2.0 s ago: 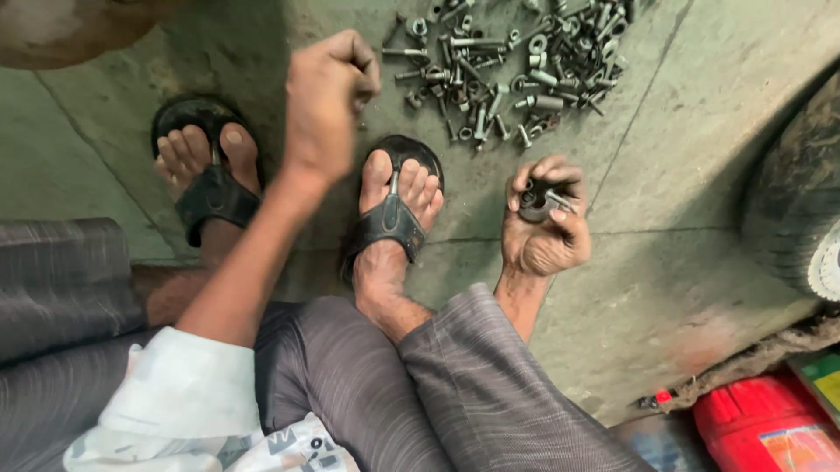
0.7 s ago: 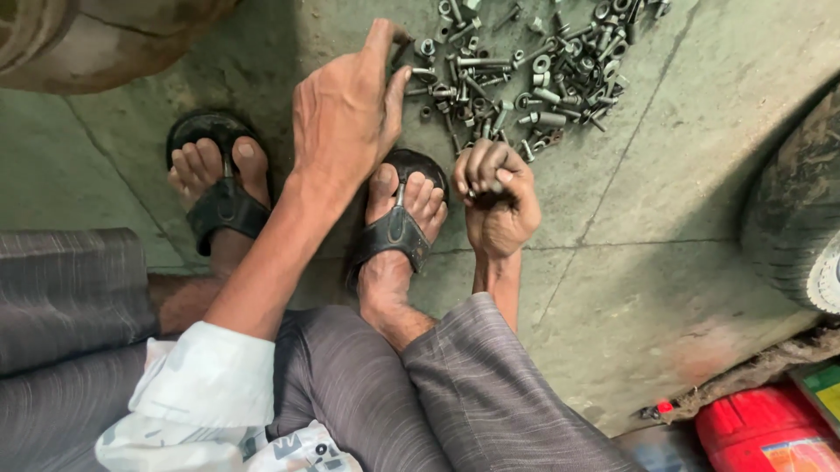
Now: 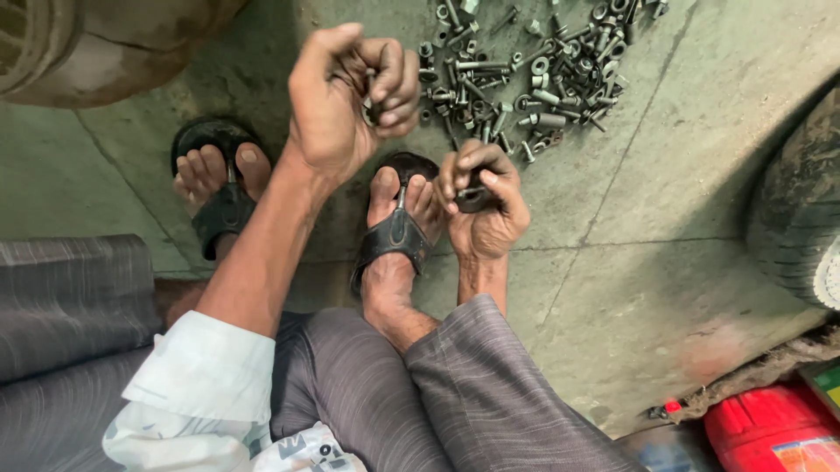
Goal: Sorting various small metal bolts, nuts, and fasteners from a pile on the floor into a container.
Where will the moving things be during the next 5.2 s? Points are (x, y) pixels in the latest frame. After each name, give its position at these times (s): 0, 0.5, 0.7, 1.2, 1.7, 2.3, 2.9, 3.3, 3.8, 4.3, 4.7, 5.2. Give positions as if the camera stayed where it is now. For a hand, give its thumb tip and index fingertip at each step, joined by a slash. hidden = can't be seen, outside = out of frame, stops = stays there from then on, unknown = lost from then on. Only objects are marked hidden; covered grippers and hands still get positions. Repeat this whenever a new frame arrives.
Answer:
handful of dark washers, nuts and bolts: (474, 195) (506, 199) (522, 202) (506, 174) (539, 186) (542, 171) hidden hidden hidden hidden hidden hidden
handful of metal rings and bolts: (371, 102) (381, 87) (385, 80) (421, 113) (425, 104) (428, 42) hidden hidden hidden hidden hidden hidden
small bunch of bolt, spacer and nuts: hidden hidden hidden hidden hidden hidden hidden hidden hidden (550, 158) (555, 179) (568, 172)
left hand: (379, 52)/(396, 82) (424, 78)/(412, 62) (416, 71)/(409, 69) (416, 97)/(438, 119) (460, 93)/(468, 75) (452, 54)/(454, 87) unknown
right hand: (492, 173)/(471, 170) (518, 170)/(505, 158) (542, 167)/(535, 150) (481, 148)/(495, 151) (539, 170)/(538, 152) (525, 145)/(529, 137) unknown

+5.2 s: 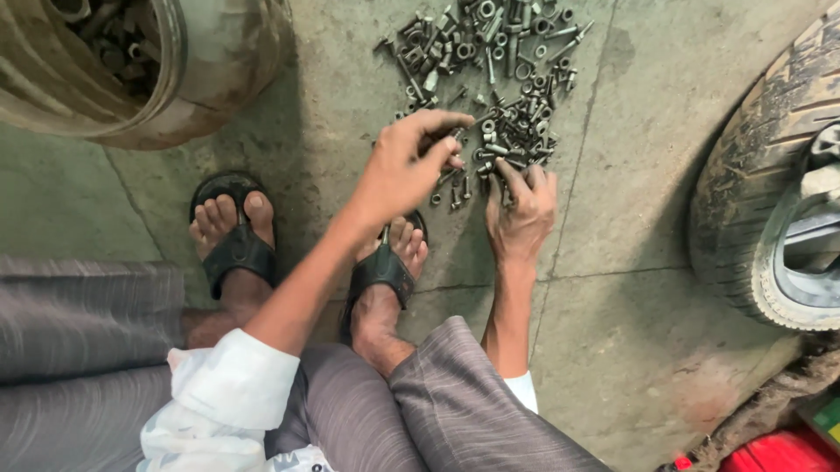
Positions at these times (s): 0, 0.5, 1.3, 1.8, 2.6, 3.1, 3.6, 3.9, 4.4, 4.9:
small bunch of bolt, spacer and nuts: (517, 208) (526, 201) (500, 204) (503, 206) (505, 186) (517, 194) (544, 207) (528, 192) (518, 207) (523, 203)
bunch of long dark bolts: hidden hidden hidden hidden hidden (433, 167) (414, 154) (410, 150) hidden hidden
left hand: (449, 144)/(463, 129) (438, 143)/(447, 138) (452, 159)/(441, 148) (445, 134)/(447, 156) (449, 178)/(443, 166) (444, 142)/(442, 168) (429, 117)/(462, 117) (412, 100)/(454, 100) (433, 164)/(433, 141) (429, 173)/(433, 161)
right hand: (497, 178)/(503, 156) (553, 217)/(541, 180) (499, 201)/(526, 161) (514, 201)/(531, 174) (491, 173)/(495, 163) (496, 168)/(510, 158) (518, 182)/(523, 188) (512, 171)/(524, 161) (492, 189)/(498, 179) (500, 193)/(503, 194)

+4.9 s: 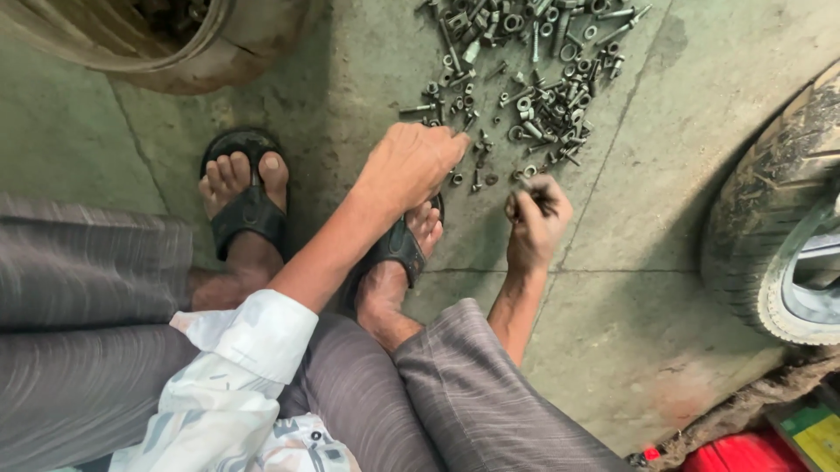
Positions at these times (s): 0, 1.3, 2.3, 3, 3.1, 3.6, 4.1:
small bunch of bolt, spacer and nuts: (539, 202) (564, 195) hidden hidden hidden hidden hidden
left hand: (445, 162)/(450, 150) (476, 133)/(484, 129) unknown
right hand: (516, 189)/(520, 191) (545, 164)/(549, 160) unknown

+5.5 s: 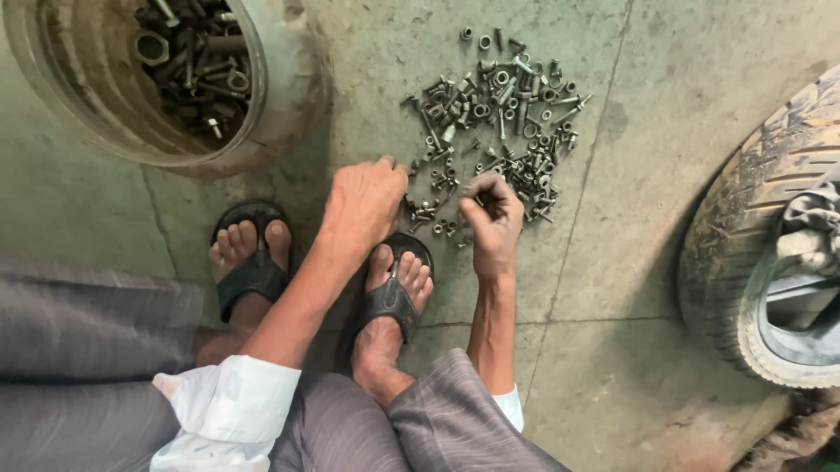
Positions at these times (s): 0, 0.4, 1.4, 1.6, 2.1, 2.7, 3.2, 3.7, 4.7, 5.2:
handful of dark bolts: hidden hidden (392, 167) (393, 179) hidden hidden (405, 180) hidden hidden hidden
handful of small nuts: (487, 201) hidden hidden (473, 216) (468, 199) (499, 201) (469, 209) (494, 203) (494, 216) (493, 223)
left hand: (386, 199)/(391, 188) (384, 195)/(380, 185) (398, 145)/(423, 149) (406, 156)/(434, 151) (418, 205)/(423, 190) (412, 195)/(421, 179) (406, 162)/(412, 184) (413, 189)/(412, 174) (430, 166)/(422, 195) (417, 214)/(412, 209)
right hand: (458, 203)/(459, 195) (413, 184)/(408, 168) (415, 202)/(426, 188) (443, 210)/(446, 199) (454, 184)/(468, 172) (477, 191)/(478, 180) (443, 206)/(445, 191) (474, 201)/(467, 189) (457, 219)/(446, 200) (490, 223)/(488, 207)

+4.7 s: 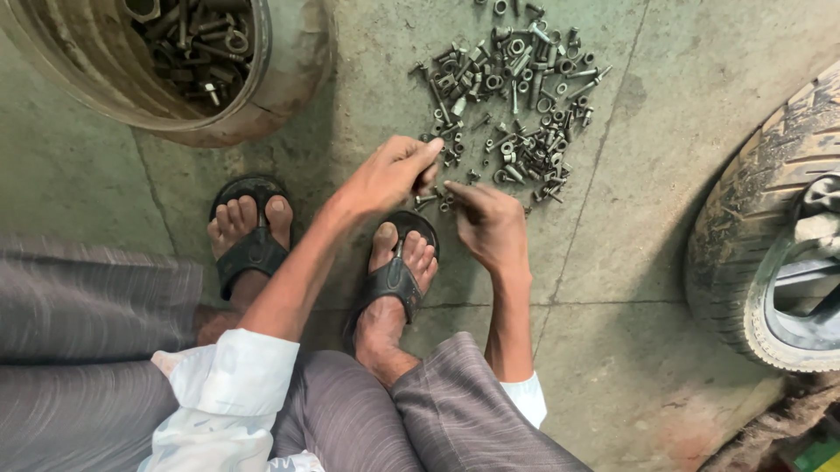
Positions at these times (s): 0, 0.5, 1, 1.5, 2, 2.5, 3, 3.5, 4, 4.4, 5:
handful of dark bolts: hidden hidden hidden (405, 176) hidden hidden hidden (335, 133) outside hidden hidden
handful of small nuts: (500, 203) (500, 210) (476, 215) (463, 212) (449, 209) (482, 204) (465, 173) hidden hidden hidden hidden
left hand: (436, 150)/(427, 181) (421, 201)/(416, 195) (433, 188)/(417, 185) (412, 126)/(402, 167) (424, 186)/(413, 164) (443, 189)/(438, 165) (461, 176)/(457, 161) (280, 52)/(338, 93) outside (332, 157)/(329, 131) (484, 203)/(486, 184)
right hand: (463, 206)/(451, 186) (496, 210)/(495, 193) (452, 203)/(454, 190) (432, 212)/(433, 205) (434, 202)/(440, 191) (493, 195)/(479, 189) (488, 137)/(464, 151) (484, 91)/(461, 92) outside (530, 172)/(538, 157) (487, 240)/(495, 225)

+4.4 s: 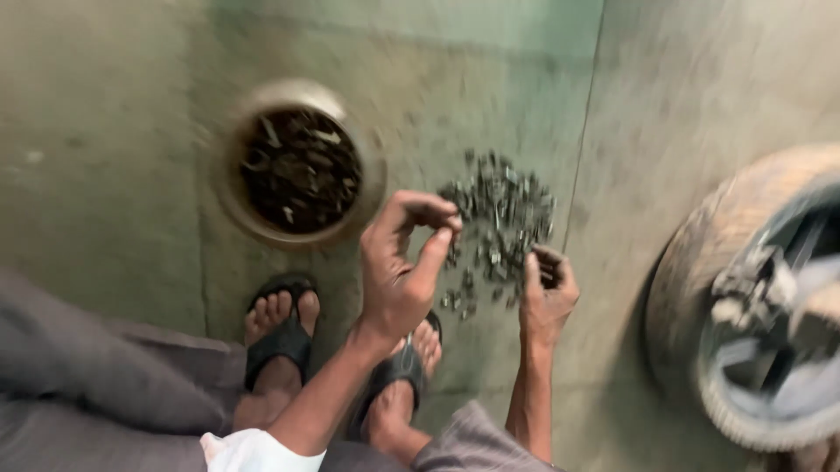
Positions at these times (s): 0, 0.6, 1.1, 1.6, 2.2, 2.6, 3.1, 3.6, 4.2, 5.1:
few tiny nuts and washers: hidden (485, 307) (526, 338) (503, 330) (494, 325) (485, 301) (481, 307) (513, 312) (525, 312) (504, 304)
few small dark screws: hidden hidden hidden (481, 289) hidden hidden hidden hidden (444, 253) hidden
left hand: (437, 223)/(439, 208) (494, 283)/(495, 270) (476, 308)/(480, 300) (488, 295)/(489, 287) (455, 302)/(457, 288) (461, 296)/(458, 288) (452, 247)/(439, 269) (448, 288)/(456, 268) (451, 243)/(454, 255) (446, 262)/(450, 254)
right hand: (531, 259)/(535, 249) (491, 319)/(497, 307) (531, 334)/(538, 320) (488, 316)/(494, 312) (478, 309)/(483, 294) (474, 290)/(479, 279) (467, 295)/(474, 285) (498, 295)/(499, 282) (525, 296)/(520, 291) (490, 289)/(495, 289)

